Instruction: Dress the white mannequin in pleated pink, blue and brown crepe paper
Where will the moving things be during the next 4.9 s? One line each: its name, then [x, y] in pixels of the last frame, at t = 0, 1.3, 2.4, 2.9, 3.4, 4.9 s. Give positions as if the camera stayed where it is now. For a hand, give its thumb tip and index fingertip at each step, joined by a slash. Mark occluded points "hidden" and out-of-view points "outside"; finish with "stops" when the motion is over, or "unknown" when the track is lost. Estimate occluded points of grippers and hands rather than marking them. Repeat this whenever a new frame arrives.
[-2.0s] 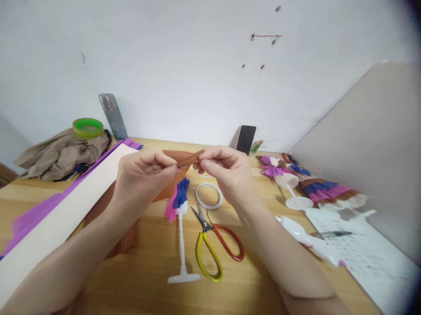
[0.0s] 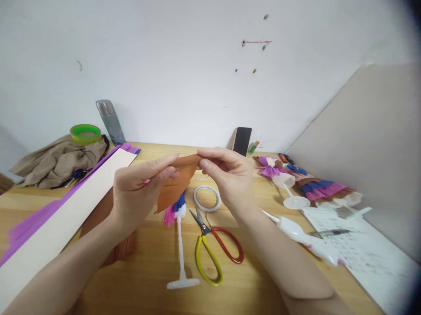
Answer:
small brown crepe paper piece: [179, 178] [182, 171] [181, 168] [183, 171] [182, 174] [226, 209]
left hand: [175, 167]/[176, 156] [176, 164]/[172, 165] [170, 159]/[172, 155] [185, 173]/[183, 157] [187, 178]/[183, 164] [238, 198]/[237, 198]
right hand: [199, 161]/[199, 154] [198, 162]/[200, 160] [192, 172]/[194, 157] [197, 166]/[199, 158] [193, 174]/[189, 162] [242, 188]/[239, 187]

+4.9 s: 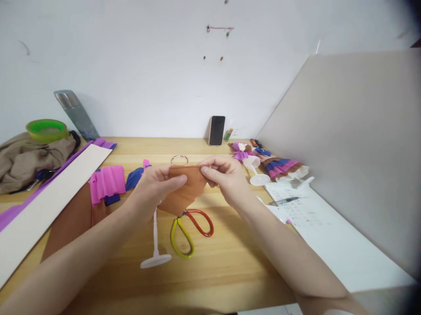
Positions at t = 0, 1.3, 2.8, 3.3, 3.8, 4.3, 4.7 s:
small brown crepe paper piece: [185, 188] [182, 195] [184, 193] [184, 202] [182, 215] stops
left hand: [193, 177]/[195, 178] [178, 176]/[181, 171] [184, 175]/[177, 179] [184, 187]/[177, 193] [180, 208]/[174, 206] [180, 207]/[173, 209] [178, 207]/[173, 210]
right hand: [199, 168]/[199, 168] [192, 179]/[189, 175] [197, 178]/[194, 174] [195, 189]/[193, 186] [192, 208]/[196, 205] [192, 204]/[197, 206] [190, 203]/[195, 207]

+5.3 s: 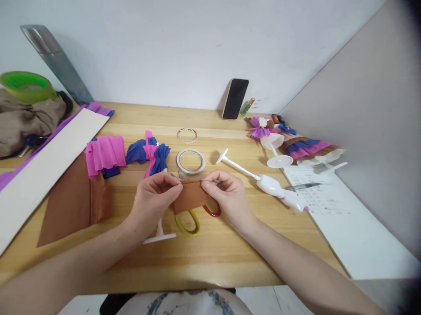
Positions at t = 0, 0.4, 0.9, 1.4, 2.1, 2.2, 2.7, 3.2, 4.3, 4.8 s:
small brown crepe paper piece: [190, 196] [189, 197] [191, 198] [190, 198] [192, 198] [192, 197] [190, 196] [195, 187] [197, 183] [195, 184]
left hand: [185, 187]/[180, 188] [188, 191]/[181, 189] [189, 193]/[182, 192] [188, 190]/[179, 192] [193, 191]/[185, 191] [192, 190]/[185, 191] [186, 191]/[188, 188] [183, 193]/[188, 186] [184, 191]/[183, 180] [181, 192]/[184, 190]
right hand: [201, 181]/[205, 187] [197, 189]/[202, 187] [198, 185]/[205, 190] [198, 186]/[203, 182] [204, 184]/[204, 182] [215, 180]/[204, 176] [202, 186]/[204, 189] [209, 188]/[208, 184] [208, 187]/[215, 187] [211, 187]/[205, 179]

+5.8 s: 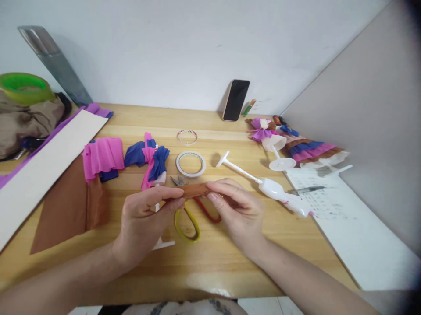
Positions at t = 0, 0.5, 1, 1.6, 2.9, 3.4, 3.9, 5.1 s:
right hand: [209, 194]/[206, 187] [208, 192]/[203, 191] [208, 196]/[204, 196] [208, 196]/[206, 194] [207, 195]/[203, 194] [208, 195]/[205, 196] [208, 195]/[205, 196] [201, 200]/[200, 188]

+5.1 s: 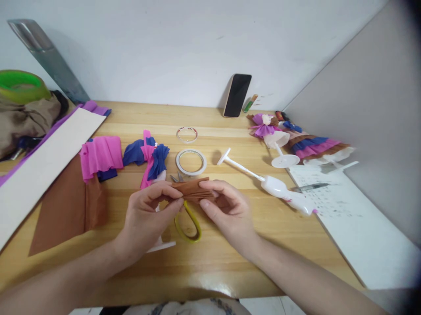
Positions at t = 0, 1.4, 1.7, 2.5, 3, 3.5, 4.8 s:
left hand: [181, 202]/[181, 201] [188, 205]/[183, 203] [192, 205]/[181, 199] [197, 211]/[198, 203] [196, 210]/[196, 189] [197, 213]/[199, 193] [197, 213]/[199, 198]
right hand: [201, 199]/[200, 187] [200, 204]/[205, 194] [201, 203]/[204, 196] [194, 211]/[197, 199] [194, 210]/[197, 200] stops

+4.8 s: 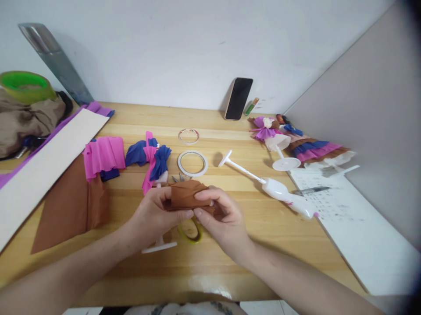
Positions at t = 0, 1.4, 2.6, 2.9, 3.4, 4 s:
small brown crepe paper piece: [189, 194] [191, 193] [189, 184] stops
left hand: [199, 213]/[201, 198] [194, 204]/[193, 206] [178, 195]/[183, 180] [179, 196]/[193, 192] [178, 193]/[188, 188] [181, 194]/[180, 192]
right hand: [196, 208]/[196, 202] [200, 204]/[201, 194] [205, 194]/[203, 195] [205, 192]/[204, 194] [203, 193]/[205, 194] [203, 195]/[205, 198]

